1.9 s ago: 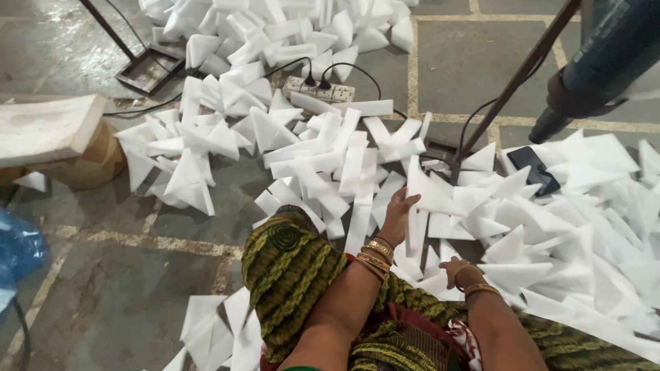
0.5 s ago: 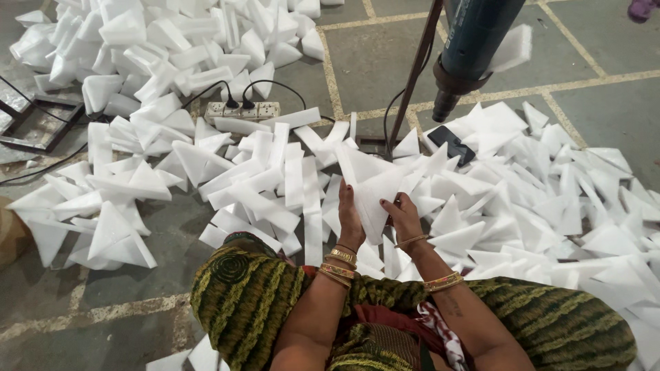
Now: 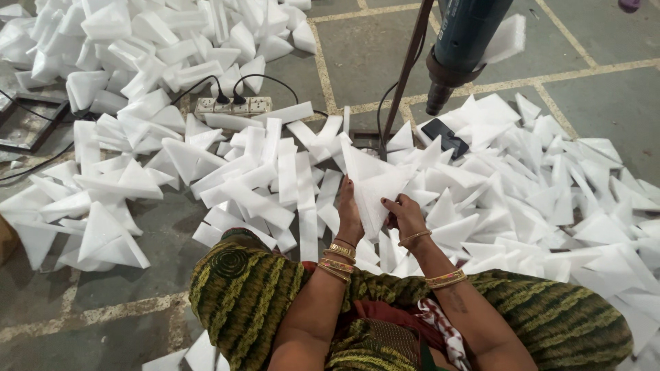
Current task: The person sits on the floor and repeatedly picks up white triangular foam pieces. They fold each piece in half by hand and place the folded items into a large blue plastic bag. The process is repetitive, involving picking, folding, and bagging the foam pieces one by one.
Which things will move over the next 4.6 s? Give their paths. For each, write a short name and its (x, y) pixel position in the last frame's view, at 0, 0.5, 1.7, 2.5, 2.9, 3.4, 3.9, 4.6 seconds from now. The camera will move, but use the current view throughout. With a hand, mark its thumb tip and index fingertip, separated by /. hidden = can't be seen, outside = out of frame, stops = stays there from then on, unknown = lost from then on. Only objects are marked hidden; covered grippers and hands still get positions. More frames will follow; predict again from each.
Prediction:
white triangular foam corner piece: (372, 185) (386, 179) (374, 183) (371, 172) (382, 190) (374, 196) (385, 201) (427, 171)
left hand: (349, 182)/(357, 171) (361, 173)/(376, 167) (347, 181)/(345, 165) (357, 186)/(356, 167) (377, 221)/(385, 195) (342, 181)/(324, 163) (380, 195)/(367, 162) (405, 148)/(411, 130)
right hand: (384, 199)/(387, 205) (398, 194)/(397, 199) (382, 200)/(381, 201) (395, 199)/(386, 200) (417, 199)/(418, 184) (390, 210)/(400, 182) (393, 201)/(395, 176) (435, 173)/(439, 148)

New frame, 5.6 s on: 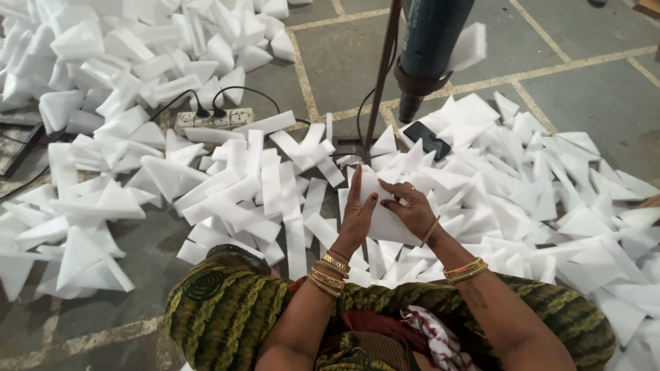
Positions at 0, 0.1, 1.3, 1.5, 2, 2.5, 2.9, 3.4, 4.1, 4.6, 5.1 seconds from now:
white triangular foam corner piece: (379, 208) (377, 212) (353, 193) (365, 199) (369, 205) (402, 171) (409, 162) (381, 193) (363, 204) (362, 208) (354, 194)
left hand: (376, 196)/(361, 165) (371, 201)/(356, 171) (338, 190)/(331, 170) (345, 193)/(343, 170) (348, 191)/(351, 169) (381, 161)/(380, 137) (387, 142)/(388, 122) (376, 186)/(364, 157) (338, 188)/(344, 167) (345, 192)/(344, 169) (340, 189)/(338, 168)
right hand: (383, 207)/(380, 181) (379, 213)/(375, 186) (384, 194)/(379, 176) (376, 201)/(380, 175) (376, 207)/(376, 183) (412, 177)/(412, 155) (419, 158)/(420, 137) (388, 192)/(387, 169) (370, 198)/(367, 179) (366, 209)/(361, 187) (359, 214)/(351, 198)

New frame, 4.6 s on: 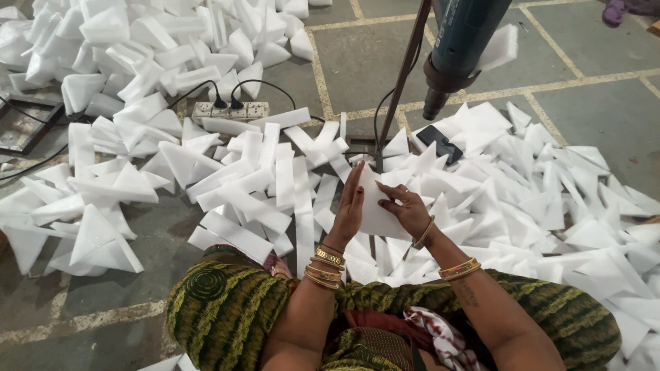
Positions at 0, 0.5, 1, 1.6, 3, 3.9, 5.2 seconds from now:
white triangular foam corner piece: (376, 204) (370, 190) (364, 195) (320, 46) hidden hidden hidden
white foam strip: hidden hidden (352, 239) (352, 239) (338, 222) (343, 213) (366, 186)
white foam triangle: hidden hidden hidden hidden hidden (372, 242) (373, 188)
left hand: (361, 187)/(362, 164) (357, 184)/(356, 163) (350, 189)/(350, 188) (288, 150)/(267, 137) (339, 225)/(319, 222) (352, 234)/(339, 222) (361, 189)/(359, 166)
right hand: (380, 206)/(376, 184) (374, 210)/(367, 194) (377, 212)/(368, 204) outside/(468, 367) (428, 208)/(434, 203) (372, 249)/(378, 242) (369, 210)/(379, 195)

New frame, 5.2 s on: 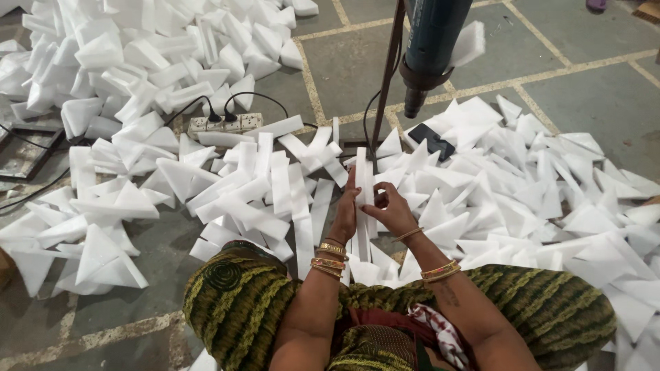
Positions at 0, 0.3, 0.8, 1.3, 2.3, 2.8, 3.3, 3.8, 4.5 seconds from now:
white foam strip: (360, 180) (339, 190) (342, 182) (348, 181) (376, 151) (403, 99) (367, 156) (345, 169) (343, 202)
white foam triangle: (369, 185) (375, 185) (370, 194) (373, 191) (391, 176) (414, 143) (388, 191) (374, 195) (379, 182)
left hand: (358, 187)/(354, 165) (334, 181)/(331, 172) (336, 186)/(342, 173) (346, 184)/(348, 170) (365, 158)/(380, 152) (387, 115)/(400, 103) (361, 177)/(360, 156) (346, 188)/(344, 168) (352, 196)/(358, 182)
right hand: (367, 207)/(375, 193) (382, 194)/(387, 187) (370, 201)/(376, 201) (374, 198)/(378, 203) (400, 182)/(403, 191) (425, 139)/(428, 150) (393, 198)/(393, 201) (376, 208)/(377, 208) (388, 190)/(382, 175)

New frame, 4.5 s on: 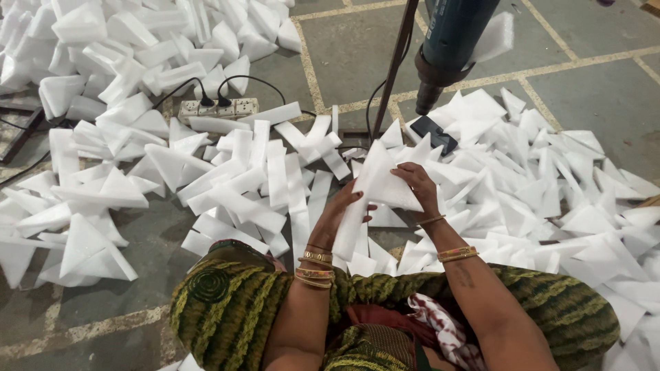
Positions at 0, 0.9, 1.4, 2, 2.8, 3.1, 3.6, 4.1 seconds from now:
white foam strip: (355, 208) (350, 197) (346, 197) (347, 201) (320, 203) (334, 199) (337, 186) (341, 193)
white foam triangle: (389, 180) (365, 165) (361, 168) (357, 175) (316, 180) (333, 174) (355, 164) (351, 167)
white foam triangle: hidden (382, 217) (382, 217) (382, 217) (384, 216) (375, 203) (351, 209) (368, 196)
left hand: (360, 195)/(365, 179) (346, 184)/(348, 180) (340, 185)/(344, 181) (343, 192)/(343, 186) (318, 192)/(303, 193) (336, 192)/(320, 184) (336, 194)/(333, 177) (338, 192)/(331, 177)
right hand: (397, 188)/(392, 173) (406, 282)/(397, 264) (409, 265)/(409, 257) (413, 244)/(410, 242) (399, 224)/(401, 221) (382, 203)/(385, 188) (363, 218)/(360, 205) (376, 203)/(380, 200)

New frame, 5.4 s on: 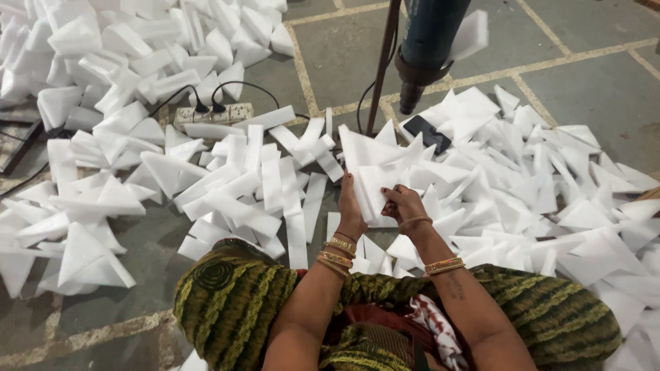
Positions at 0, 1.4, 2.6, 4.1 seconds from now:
white foam strip: (352, 177) (346, 186) (339, 205) (390, 153)
white foam triangle: (369, 151) (363, 160) (337, 179) (400, 137)
white foam triangle: (377, 188) (371, 199) (365, 212) (411, 166)
left hand: (349, 176)/(360, 168) (340, 192)/(340, 176) (325, 184)/(309, 164) (385, 144)/(389, 125)
right hand: (384, 188)/(390, 196) (375, 206)/(374, 207) (376, 214)/(381, 188) (418, 164)/(422, 142)

